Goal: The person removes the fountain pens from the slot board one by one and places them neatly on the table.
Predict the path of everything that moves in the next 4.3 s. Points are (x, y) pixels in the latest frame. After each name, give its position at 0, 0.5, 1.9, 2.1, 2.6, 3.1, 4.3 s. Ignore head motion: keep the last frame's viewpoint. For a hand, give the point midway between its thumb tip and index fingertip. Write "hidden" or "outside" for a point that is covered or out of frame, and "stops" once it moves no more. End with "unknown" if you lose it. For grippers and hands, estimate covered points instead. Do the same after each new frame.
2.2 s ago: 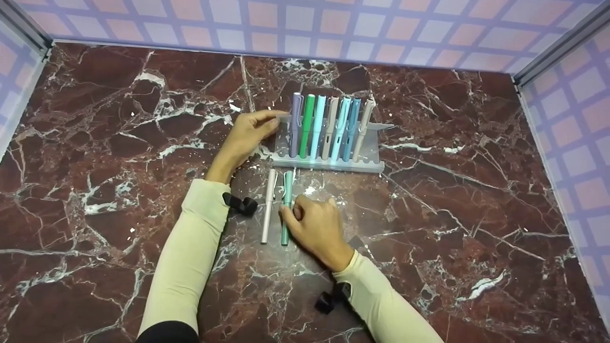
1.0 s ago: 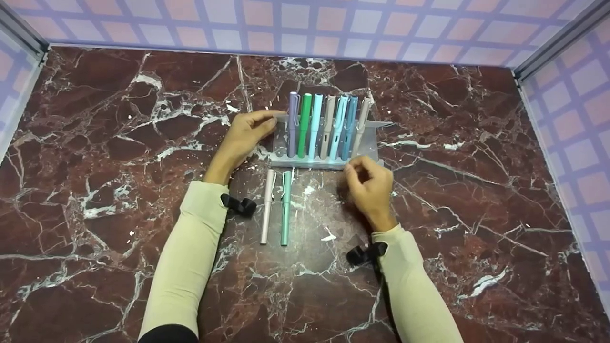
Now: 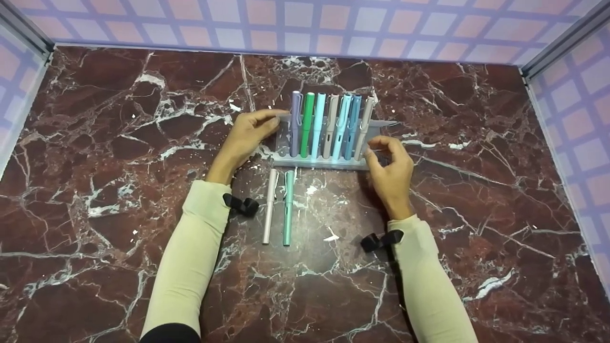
pale pink fountain pen: (363, 128) (364, 127) (370, 130) (372, 130) (383, 128) (391, 126) (382, 135)

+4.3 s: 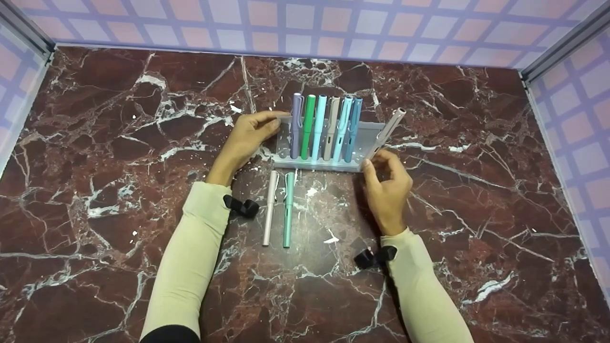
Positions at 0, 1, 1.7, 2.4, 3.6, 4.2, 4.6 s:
pale pink fountain pen: (382, 138) (365, 152) (350, 162) (332, 176) (308, 202) stops
right hand: (365, 154) (350, 167) (338, 177) (323, 191) (301, 218) stops

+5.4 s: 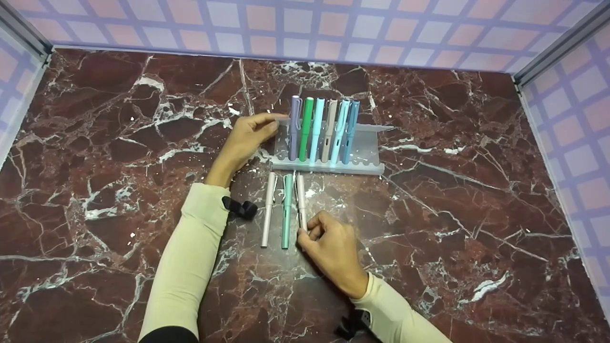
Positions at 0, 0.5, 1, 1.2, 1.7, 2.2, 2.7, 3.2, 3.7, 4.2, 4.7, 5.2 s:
right hand: (301, 226) (301, 229) (302, 226) (302, 223) (310, 206) (326, 188) (344, 175) (347, 170) (351, 160) (351, 149) (346, 146) (344, 147)

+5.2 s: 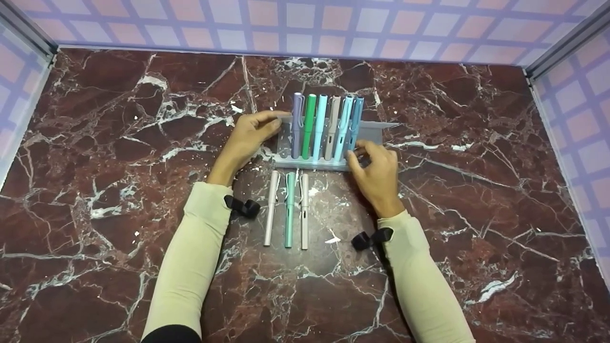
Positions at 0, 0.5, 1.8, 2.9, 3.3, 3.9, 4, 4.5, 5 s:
steel blue fountain pen: (354, 129) (359, 129) (372, 135) (363, 148) (359, 153) (356, 160) (356, 161) (353, 166) (350, 171)
right hand: (348, 144) (350, 143) (361, 147) (352, 160) (349, 164) (346, 171) (345, 172) (343, 178) (341, 181)

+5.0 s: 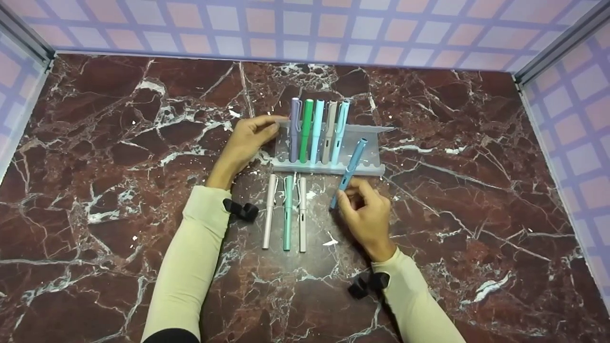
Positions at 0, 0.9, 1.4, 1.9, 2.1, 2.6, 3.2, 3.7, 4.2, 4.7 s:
steel blue fountain pen: (347, 174) (344, 185) (341, 200) (339, 201) (339, 201) (335, 203) (332, 207) (331, 208) (329, 210) (325, 211)
right hand: (338, 184) (335, 195) (332, 212) (332, 211) (332, 211) (331, 215) (329, 217) (329, 217) (330, 222) (328, 226)

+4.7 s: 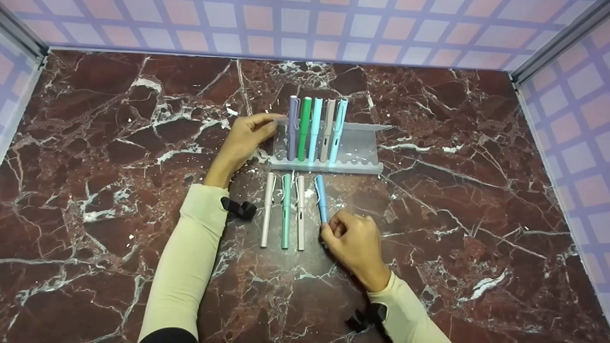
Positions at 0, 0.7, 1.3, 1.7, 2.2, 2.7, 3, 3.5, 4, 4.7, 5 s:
right hand: (326, 225) (325, 224) (323, 225) (323, 222) (327, 212) (330, 195) (331, 190) (333, 184) (338, 176) (338, 167) (333, 164)

